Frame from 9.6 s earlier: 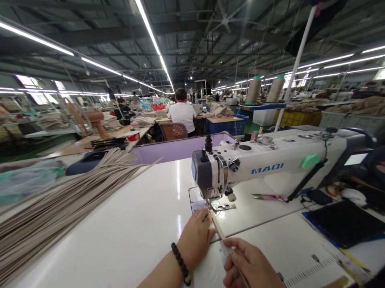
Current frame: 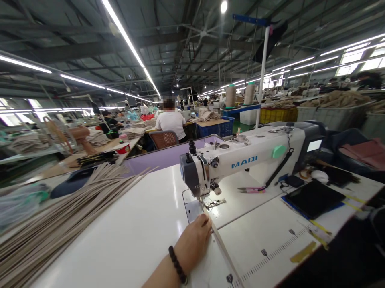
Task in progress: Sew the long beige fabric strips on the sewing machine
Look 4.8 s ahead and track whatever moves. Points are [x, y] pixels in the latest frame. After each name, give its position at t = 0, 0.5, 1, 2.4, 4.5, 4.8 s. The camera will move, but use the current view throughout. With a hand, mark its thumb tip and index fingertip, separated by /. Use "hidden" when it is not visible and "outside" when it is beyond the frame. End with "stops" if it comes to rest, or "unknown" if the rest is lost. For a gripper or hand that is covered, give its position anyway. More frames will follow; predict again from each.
long beige fabric strip: [221, 245] [223, 246] [220, 242] [207, 217] [206, 211] [196, 205]
left hand: [208, 229]/[215, 229] [209, 228]/[215, 227] [210, 229]/[216, 231] [207, 225]/[212, 228] [196, 193]/[200, 191] [186, 202]/[190, 205]

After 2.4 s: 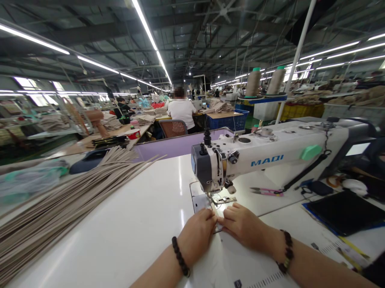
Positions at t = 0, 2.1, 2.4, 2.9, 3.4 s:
long beige fabric strip: [215, 214] [214, 207] [204, 199] [177, 175] [166, 203]
left hand: [215, 222]/[219, 226] [204, 187]/[208, 184] [193, 195]/[197, 198] [192, 198]/[195, 204] [204, 216]/[206, 221]
right hand: [221, 227]/[218, 223] [220, 218]/[215, 214] [219, 216]/[218, 216] stops

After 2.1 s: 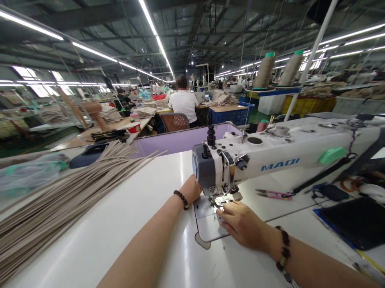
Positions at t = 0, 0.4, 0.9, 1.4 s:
long beige fabric strip: [215, 208] [205, 200] [177, 174] [165, 204]
left hand: [205, 186]/[210, 183] [194, 195]/[197, 198] [193, 198]/[196, 205] [205, 219]/[207, 224]

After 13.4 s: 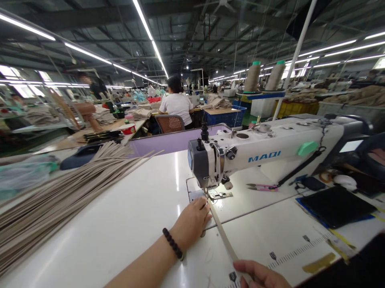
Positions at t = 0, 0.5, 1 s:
long beige fabric strip: [221, 232] [220, 227] [218, 220]

